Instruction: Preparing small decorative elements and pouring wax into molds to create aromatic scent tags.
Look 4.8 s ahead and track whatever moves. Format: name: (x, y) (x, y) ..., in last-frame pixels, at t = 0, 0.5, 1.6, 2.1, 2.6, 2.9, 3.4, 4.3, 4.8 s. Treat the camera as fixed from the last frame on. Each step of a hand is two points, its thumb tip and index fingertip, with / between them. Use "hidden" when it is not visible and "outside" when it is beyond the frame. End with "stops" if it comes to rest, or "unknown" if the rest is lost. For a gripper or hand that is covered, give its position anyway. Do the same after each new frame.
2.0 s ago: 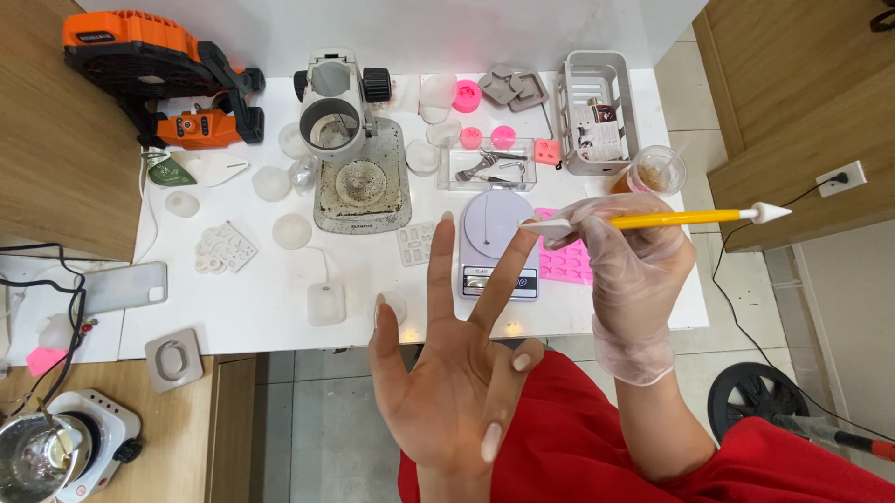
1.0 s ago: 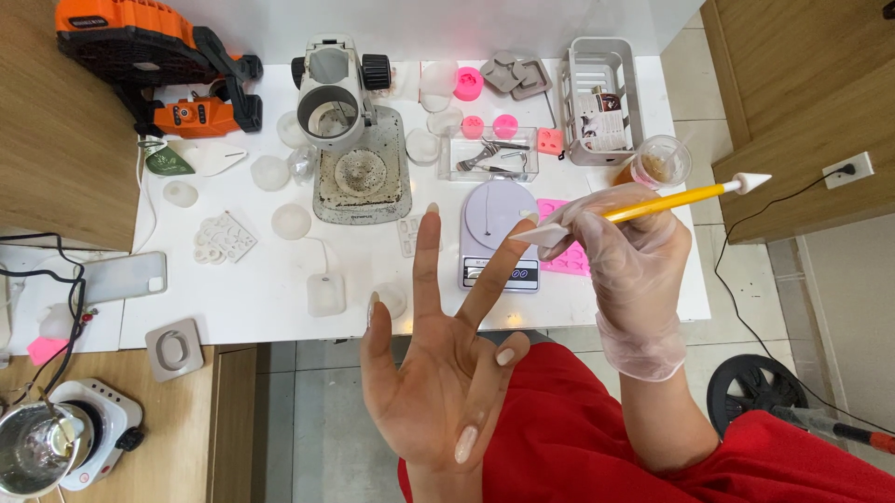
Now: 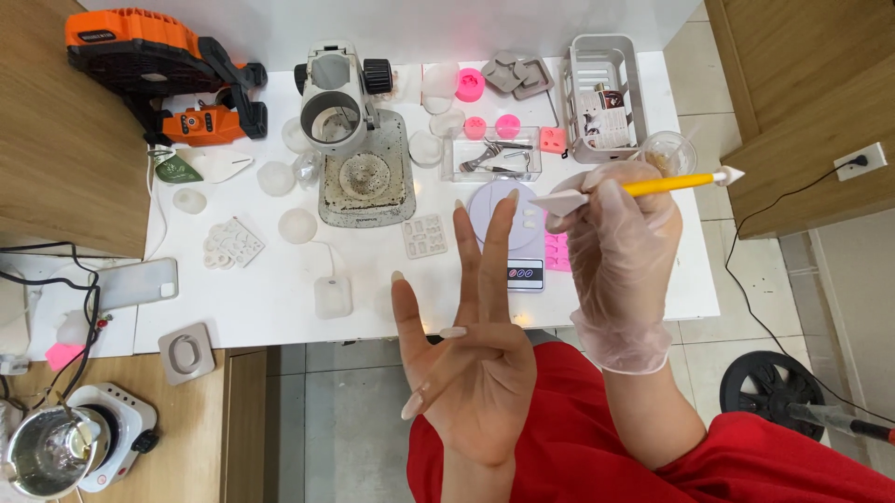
yellow silicone-tipped craft tool: (640, 187) (613, 190) (602, 174) (618, 149) (618, 150) (614, 157) (644, 154) (669, 158) (586, 153)
left hand: (402, 283)/(464, 200) (416, 280)/(483, 216) (403, 276)/(479, 211) (408, 275)/(481, 217) (402, 280)/(468, 221) (403, 283)/(464, 224) (396, 285)/(458, 225) (462, 258)/(424, 216) (415, 267)/(382, 250)
right hand: (603, 189)/(600, 185) (585, 194)/(577, 189) (596, 167)/(571, 181) (588, 162)/(582, 171) (569, 175)/(569, 178) (564, 191)/(562, 188) (591, 171)/(593, 176) (672, 148)/(636, 178) (551, 146)/(551, 157)

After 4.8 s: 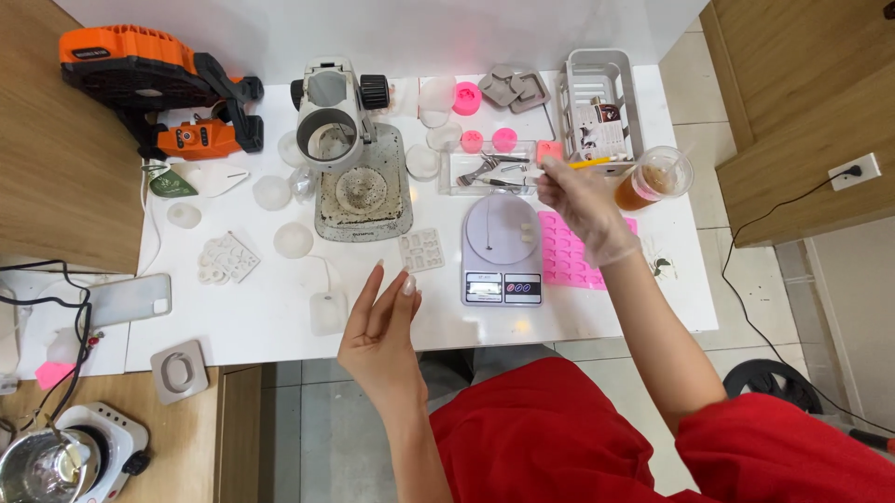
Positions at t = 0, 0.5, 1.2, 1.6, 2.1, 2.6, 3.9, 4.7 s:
yellow silicone-tipped craft tool: (582, 165) (525, 152) (488, 156) (493, 171) stops
candle wick with metal tab: (488, 231) (488, 231) (488, 231) (488, 231) (486, 231) (485, 232) (481, 225) (443, 265)
left hand: (410, 283)/(377, 265) (411, 297)/(412, 290) (384, 306)/(412, 343) (393, 316)/(423, 340) (346, 343)/(375, 357) (370, 330)/(361, 323) (423, 334)/(385, 302) (485, 255)/(480, 250)
right hand: (547, 158)/(547, 170) (492, 150)/(493, 159) (495, 156)/(495, 168) (482, 226)/(503, 226) (484, 224)/(495, 218) (483, 225)/(489, 219) (482, 193)/(483, 193) (483, 210)/(460, 193)

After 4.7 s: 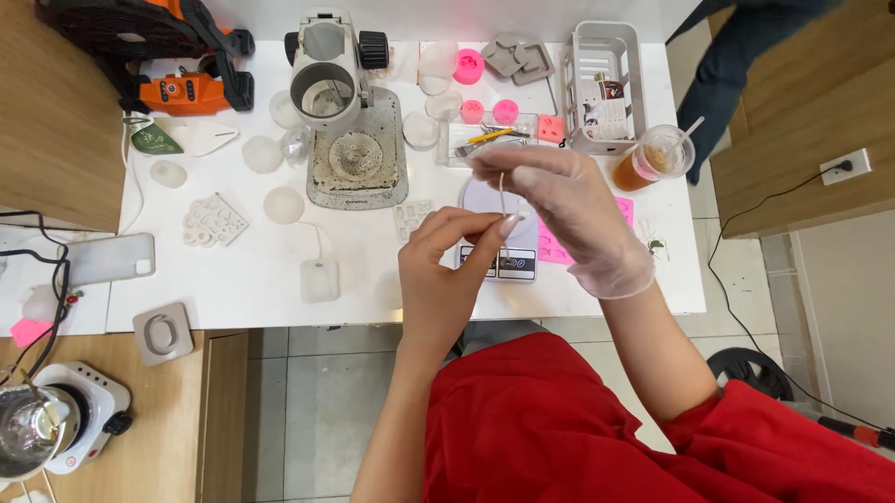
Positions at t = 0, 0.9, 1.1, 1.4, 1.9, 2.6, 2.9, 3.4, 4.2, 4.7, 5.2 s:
candle wick with metal tab: (503, 212) (407, 268) (221, 349) outside outside outside outside outside outside stops
long gold spoon: (39, 395) (39, 395) (39, 395) (39, 395) (63, 445) (46, 431) (56, 425) (25, 413) outside outside outside
left hand: (515, 226)/(510, 219) (394, 256)/(397, 242) (211, 343)/(211, 337) outside outside outside outside outside outside outside outside
right hand: (518, 176)/(490, 161) (548, 190)/(525, 195) (459, 225)/(443, 229) (276, 364)/(283, 356) (22, 463)/(48, 427) outside outside/(5, 412) outside outside outside outside

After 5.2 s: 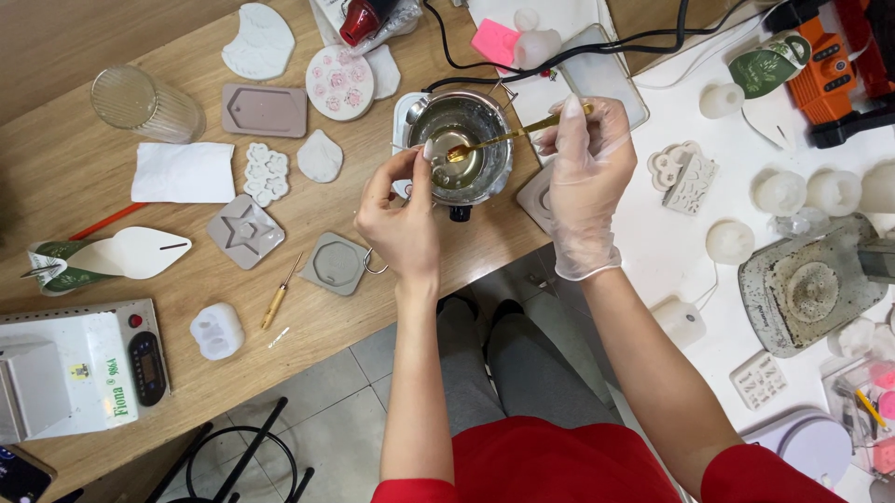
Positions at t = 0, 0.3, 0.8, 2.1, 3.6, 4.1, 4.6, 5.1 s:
candle wick with metal tab: (425, 151) (426, 152) (428, 148) (406, 161) (392, 180) (395, 178) stops
long gold spoon: (516, 133) (512, 132) (507, 128) (510, 130) (477, 147) (487, 153) stops
left hand: (427, 153)/(421, 154) (429, 154)/(422, 154) (428, 153)/(420, 148) (412, 166)/(405, 164) (404, 181)/(395, 183) stops
right hand: (573, 100)/(561, 113) (569, 99)/(558, 111) (546, 109)/(545, 112) (548, 113)/(541, 118) (519, 128)/(508, 135) (528, 128)/(519, 140) stops

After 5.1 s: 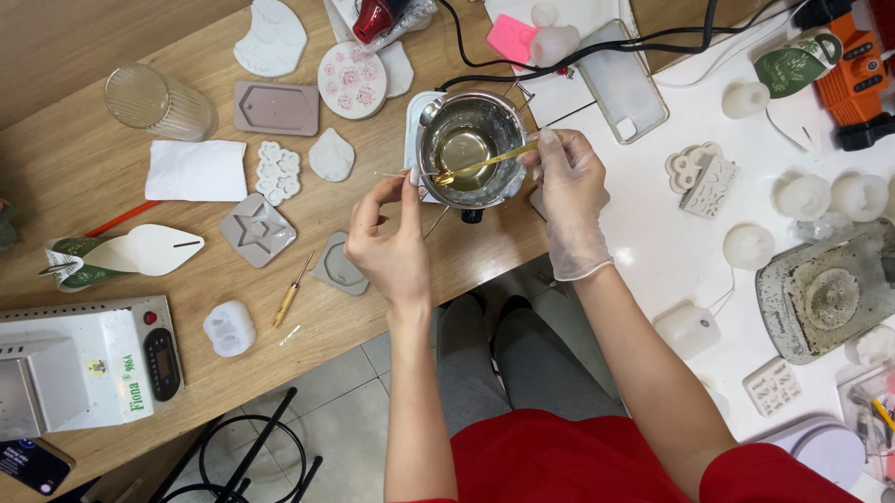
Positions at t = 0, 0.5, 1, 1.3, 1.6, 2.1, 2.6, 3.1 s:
candle wick with metal tab: (408, 175) (406, 176) (400, 176) (399, 175) (401, 174) (404, 176) (409, 177) (437, 176)
long gold spoon: (496, 159) (493, 158) (504, 146) (505, 143) (496, 154) (502, 163) (507, 167) (516, 167)
left hand: (415, 178)/(406, 178) (409, 180)/(404, 180) (400, 183)/(395, 180) (400, 182)/(395, 179) (400, 181)/(396, 180) (405, 182)/(399, 182) (413, 183)/(407, 181) (433, 178)/(426, 177)
right hand: (544, 130)/(530, 137) (542, 129)/(528, 137) (548, 125)/(535, 130) (536, 126)/(525, 130) (535, 131)/(525, 138) (544, 144)/(533, 153) (558, 142)/(545, 149) (574, 149)/(558, 154)

